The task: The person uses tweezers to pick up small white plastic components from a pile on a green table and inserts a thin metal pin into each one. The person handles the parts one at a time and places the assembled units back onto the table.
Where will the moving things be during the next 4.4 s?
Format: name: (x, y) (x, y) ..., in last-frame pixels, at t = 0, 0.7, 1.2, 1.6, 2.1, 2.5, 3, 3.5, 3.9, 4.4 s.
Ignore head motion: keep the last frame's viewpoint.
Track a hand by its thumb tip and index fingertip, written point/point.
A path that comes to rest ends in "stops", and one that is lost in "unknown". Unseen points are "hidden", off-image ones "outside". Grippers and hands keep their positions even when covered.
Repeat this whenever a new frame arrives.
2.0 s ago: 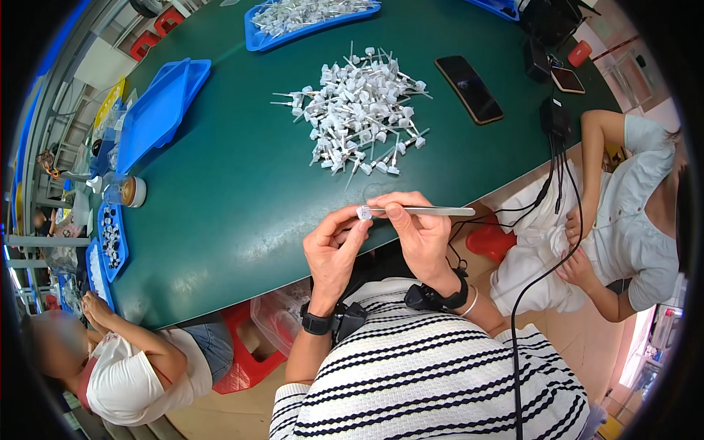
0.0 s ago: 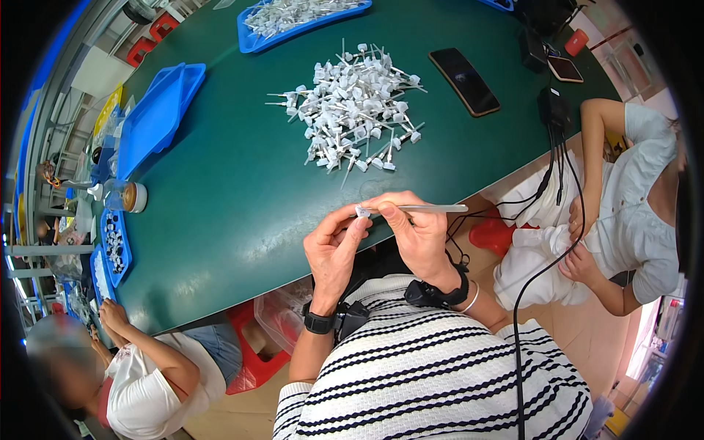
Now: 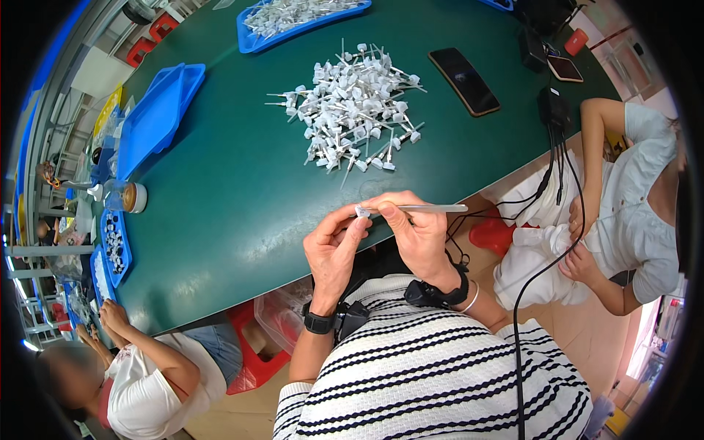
metal tweezers: (416, 208) (407, 214) (417, 206) (419, 206) (417, 205) (414, 204) (411, 205) (402, 203) (426, 206) (432, 195)
white plastic component with stem: (362, 211) (359, 212) (361, 211) (362, 212) (362, 213) (362, 213) (360, 211) (358, 210) (350, 207) (292, 303)
left hand: (361, 220)/(359, 206) (359, 219)/(357, 205) (362, 222)/(357, 205) (362, 223)/(357, 206) (361, 222)/(360, 207) (361, 221)/(359, 206) (361, 219)/(351, 202) (357, 218)/(347, 203) (349, 215)/(349, 194) (293, 313)/(288, 296)
right hand: (380, 206)/(371, 203) (370, 207)/(368, 203) (382, 202)/(374, 198) (385, 200)/(374, 199) (384, 202)/(378, 201) (381, 203)/(374, 202) (376, 201)/(375, 201) (369, 204)/(367, 200) (394, 202)/(388, 195) (403, 192)/(398, 189)

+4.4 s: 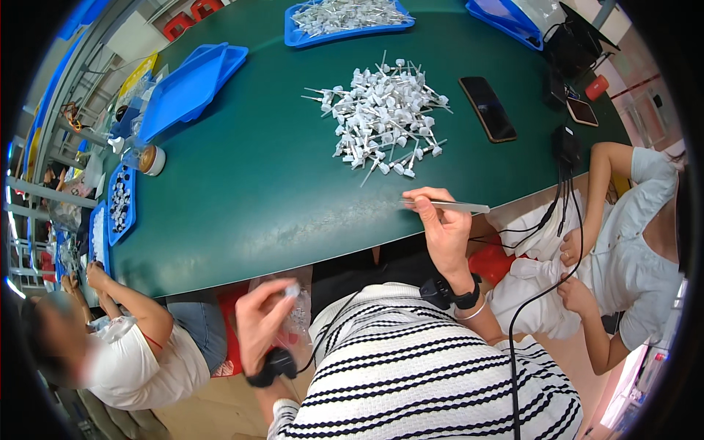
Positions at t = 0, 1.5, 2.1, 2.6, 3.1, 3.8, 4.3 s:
metal tweezers: (443, 205) (421, 220) (423, 216) stops
white plastic component with stem: hidden (357, 205) (366, 209) stops
left hand: (292, 301)/(289, 284) (353, 206)/(356, 196) (365, 217)/(363, 199) (371, 221)/(367, 203) (371, 223)/(368, 204) (369, 222)/(366, 205) (368, 219)/(363, 201)
right hand: (418, 198)/(412, 195) (400, 213)/(387, 209) (392, 209)/(383, 202) (388, 209)/(380, 201) (389, 207)/(381, 202) (381, 209)/(379, 206) (386, 209)/(380, 203)

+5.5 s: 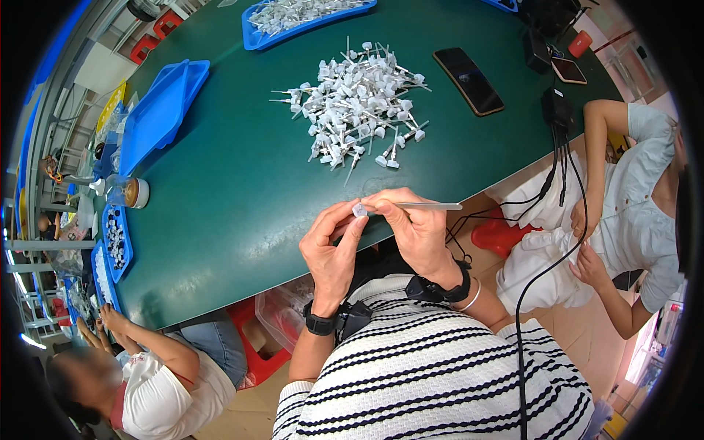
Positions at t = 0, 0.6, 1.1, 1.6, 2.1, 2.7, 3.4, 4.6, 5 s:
metal tweezers: (412, 206) (408, 205) (401, 202) (417, 203) (405, 209) (405, 207) (404, 210) (411, 215) (429, 211)
white plastic component with stem: (360, 210) (358, 209) (358, 211) (349, 207) (352, 207) (352, 208) (350, 212) (344, 208) (318, 232)
left hand: (362, 219)/(355, 200) (361, 219)/(350, 199) (360, 219)/(349, 205) (352, 214)/(344, 193) (354, 214)/(345, 197) (352, 214)/(348, 198) (350, 217)/(346, 200) (347, 214)/(338, 197) (318, 230)/(315, 223)
right hand: (376, 204)/(373, 199) (377, 203)/(369, 198) (367, 206)/(367, 201) (382, 202)/(374, 195) (367, 204)/(365, 197) (369, 205)/(364, 198) (367, 211)/(364, 205) (375, 208)/(368, 199) (396, 205)/(388, 198)

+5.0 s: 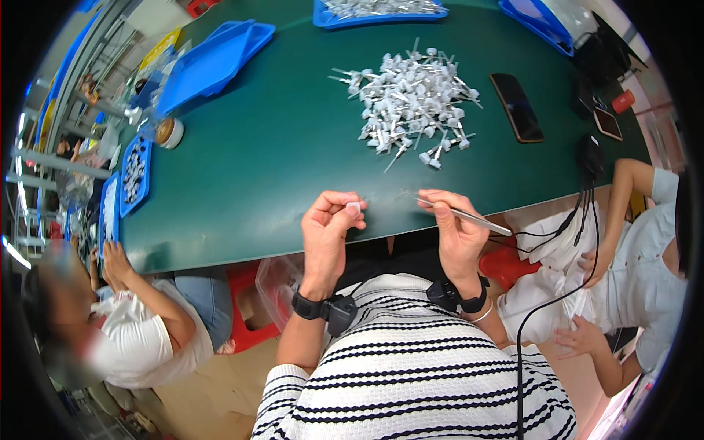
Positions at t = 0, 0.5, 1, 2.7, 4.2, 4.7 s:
metal tweezers: (464, 216) (478, 207) (485, 219) (457, 207) (456, 214) (453, 212)
left hand: (354, 207)/(352, 199) (273, 275)/(266, 261) (405, 154)/(397, 151) (399, 203)/(397, 184) (400, 207)/(398, 189) (399, 208)/(398, 190)
right hand: (436, 201)/(429, 193) (459, 195)/(449, 189) (461, 206)/(456, 199) (427, 193)/(419, 185) (424, 198)/(415, 192) (421, 197)/(412, 194)

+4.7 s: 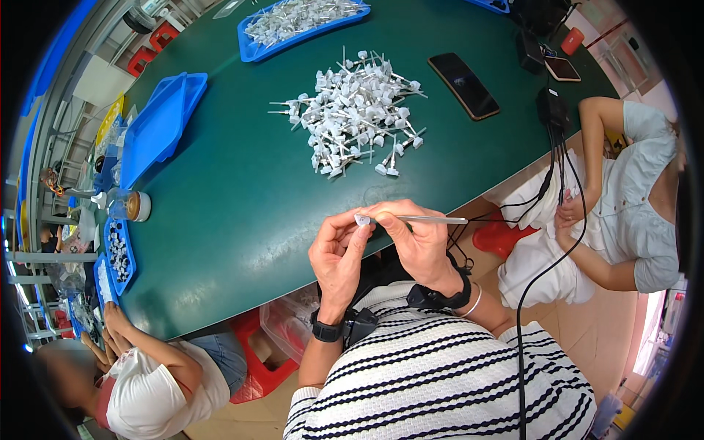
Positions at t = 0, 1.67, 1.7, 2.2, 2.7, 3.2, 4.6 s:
metal tweezers: (417, 219) (417, 213) (417, 213) (420, 211) (412, 209) (410, 205) (435, 224)
white plastic component with stem: (362, 220) (361, 212) (361, 212) (363, 213) (363, 215) (359, 213) (347, 243)
left hand: (365, 227)/(359, 210) (364, 221)/(354, 206) (364, 221)/(354, 206) (366, 223)/(357, 207) (366, 224)/(358, 207) (363, 222)/(350, 208) (344, 241)/(346, 233)
right hand: (380, 215)/(371, 213) (381, 209)/(372, 202) (381, 209)/(372, 202) (385, 208)/(375, 203) (377, 208)/(373, 205) (375, 203)/(374, 203) (399, 223)/(392, 222)

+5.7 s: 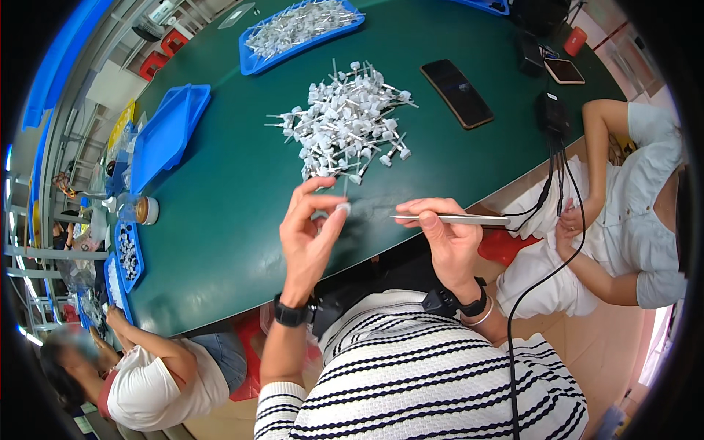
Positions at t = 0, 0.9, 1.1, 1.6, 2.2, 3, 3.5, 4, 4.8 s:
metal tweezers: (450, 219) (409, 226) (410, 222) (409, 224) (405, 227) (386, 230) (403, 221) stops
white plastic component with stem: (343, 208) (356, 228) (358, 228) (359, 229) (358, 232) (352, 230) (355, 225) stops
left hand: (342, 207)/(344, 202) (356, 236)/(354, 217) stops
right hand: (424, 213)/(410, 206) (378, 224)/(370, 218) (379, 222)/(370, 217) (378, 220)/(368, 217) (370, 225)/(364, 223) (355, 230)/(356, 225) (369, 217)/(363, 216) (370, 218)/(363, 215) (371, 218)/(369, 219)

